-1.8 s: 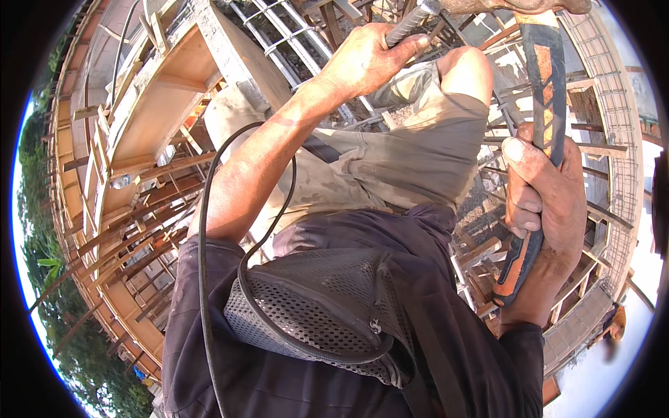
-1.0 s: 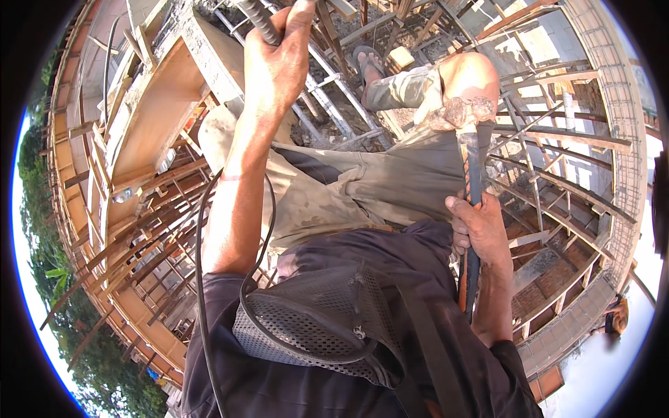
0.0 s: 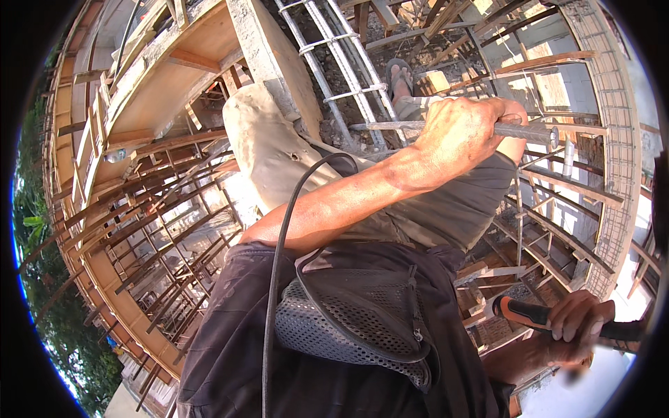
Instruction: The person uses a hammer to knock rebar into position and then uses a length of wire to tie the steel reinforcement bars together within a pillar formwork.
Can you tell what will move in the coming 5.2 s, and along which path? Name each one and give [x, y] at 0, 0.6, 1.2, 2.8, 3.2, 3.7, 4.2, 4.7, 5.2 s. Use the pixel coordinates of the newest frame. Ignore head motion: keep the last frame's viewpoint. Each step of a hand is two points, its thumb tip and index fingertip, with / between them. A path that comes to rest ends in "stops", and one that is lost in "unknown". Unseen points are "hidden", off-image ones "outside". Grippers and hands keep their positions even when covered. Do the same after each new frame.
hammer with black and orange handle: [619, 330] [577, 326] [551, 303] [479, 203] [479, 200] [482, 202] stops
ribbed steel rebar chisel: [460, 127] [448, 135] [448, 133] [245, 58] [250, 118] [213, 145] [241, 103] [356, 35] [434, 50]
left hand: [501, 126]/[507, 120] [488, 148]/[486, 131] [494, 145]/[488, 126] unknown

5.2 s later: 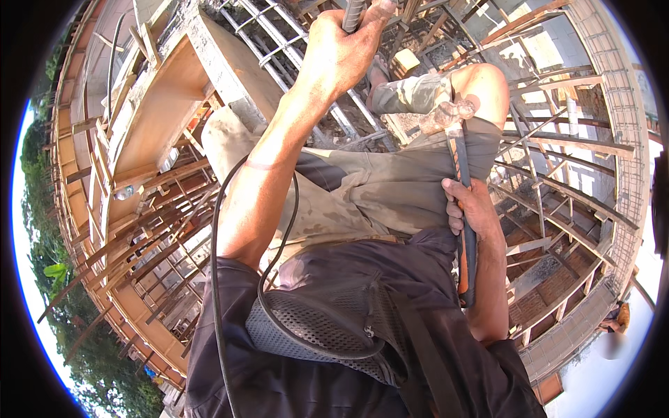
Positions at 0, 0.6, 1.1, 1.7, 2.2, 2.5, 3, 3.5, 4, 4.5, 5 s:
hammer with black and orange handle: [463, 176] [461, 175] [576, 184] [599, 223] [613, 234] [621, 242] [613, 223] [552, 164] [613, 213] [650, 194] [582, 260]
ribbed steel rebar chisel: [350, 23] [433, 8] [428, 13] [440, 128] [447, 108] [445, 106] [421, 2] [379, 6] [335, 84] [387, 5] [363, 5]
left hand: [377, 4]/[370, 44] [464, 1]/[440, 25] [453, 11]/[427, 19] [503, 150]/[506, 115] [510, 117]/[507, 100] [499, 106]/[496, 97] [462, 16]/[436, 37] [412, 9]/[396, 33] outside/[411, 19] [427, 4]/[405, 34] outside/[394, 31]
right hand: [444, 180]/[456, 197] [444, 178]/[452, 197] [563, 188]/[544, 212] [582, 231]/[561, 243] [594, 235]/[574, 246] [603, 251]/[591, 270] [585, 230]/[576, 250] [519, 168]/[520, 180] [586, 196]/[576, 227] [608, 146]/[592, 185] unknown

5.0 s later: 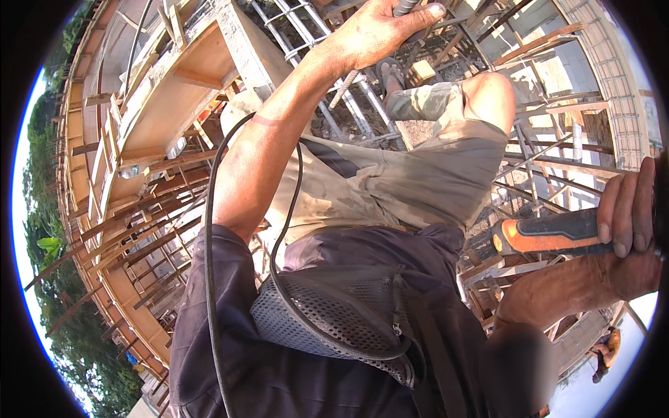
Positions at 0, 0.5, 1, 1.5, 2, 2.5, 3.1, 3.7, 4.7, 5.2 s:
hammer with black and orange handle: [585, 230] [580, 174] [562, 267] [595, 266] [633, 192] [594, 252] [582, 226] [599, 239] [477, 70] [453, 127]
ribbed steel rebar chisel: [400, 10] [350, 88] [424, 16] [428, 25] [390, 36] [456, 116] [445, 119] [466, 98] [347, 36] [330, 35]
left hand: [447, 7]/[424, 37] outside/[418, 23] [450, 11]/[427, 40] [453, 26]/[433, 47] [428, 33]/[403, 61] [485, 121]/[487, 111] [477, 128]/[481, 121] [478, 95]/[474, 93] [362, 31]/[359, 53] [354, 31]/[350, 52]

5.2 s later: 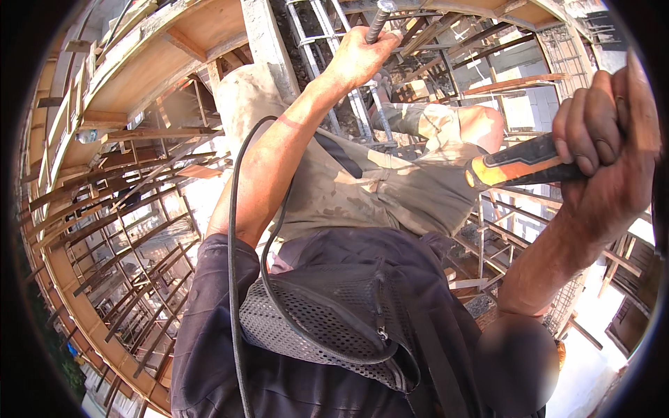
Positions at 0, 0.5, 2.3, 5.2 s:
hammer with black and orange handle: [544, 161] hidden [614, 187] [572, 319]
ribbed steel rebar chisel: [372, 36] [387, 44] [388, 61] [375, 75]
left hand: [399, 41]/[383, 57] [414, 50]/[396, 65] [416, 73]/[398, 81] [403, 92]/[369, 95]

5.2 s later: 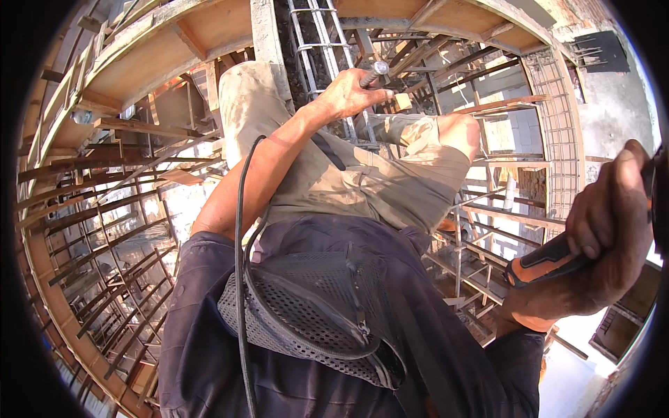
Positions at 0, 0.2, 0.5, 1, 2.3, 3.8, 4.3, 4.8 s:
hammer with black and orange handle: [559, 256] [590, 173] [468, 160] [496, 175] [423, 198] [421, 198] [432, 201] [570, 186]
ribbed steel rebar chisel: [367, 78] [371, 80] [351, 84] [340, 28] [401, 177] [443, 86] [437, 86] [431, 80]
left hand: [391, 96]/[359, 96] [394, 98]/[365, 97] [378, 97]/[351, 97] [357, 19]/[348, 38] [424, 169]/[402, 171] [463, 94]/[435, 98] [456, 94]/[427, 98] [451, 91]/[427, 95]

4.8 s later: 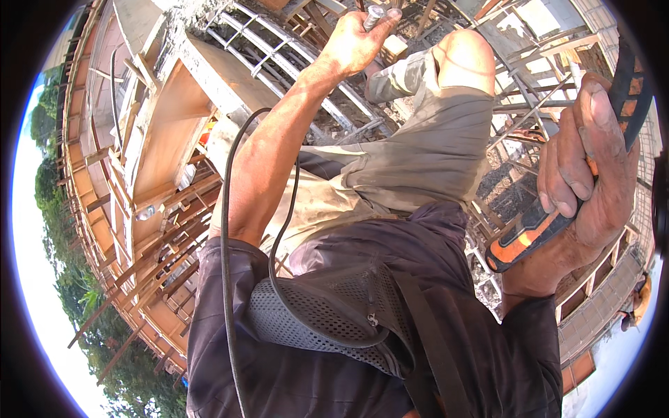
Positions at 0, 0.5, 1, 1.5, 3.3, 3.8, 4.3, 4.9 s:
hammer with black and orange handle: [623, 120] [546, 77] [506, 112] [482, 112] [464, 121] [482, 89] [609, 183] [467, 139]
ribbed steel rebar chisel: [370, 23] [376, 31] [368, 33] [371, 37] [365, 48] [371, 47] [368, 50] [365, 77]
left hand: [399, 20]/[381, 40] [412, 32]/[393, 46] [399, 43]/[385, 45] [402, 58]/[383, 58] [386, 68]/[375, 59] [391, 69]/[377, 60] [389, 70]/[368, 58] [388, 79]/[373, 86]
right hand: [593, 86]/[565, 92] [520, 58]/[503, 76] [479, 115]/[484, 126] [454, 128]/[467, 140] [438, 135]/[454, 149] [459, 105]/[475, 130] unknown

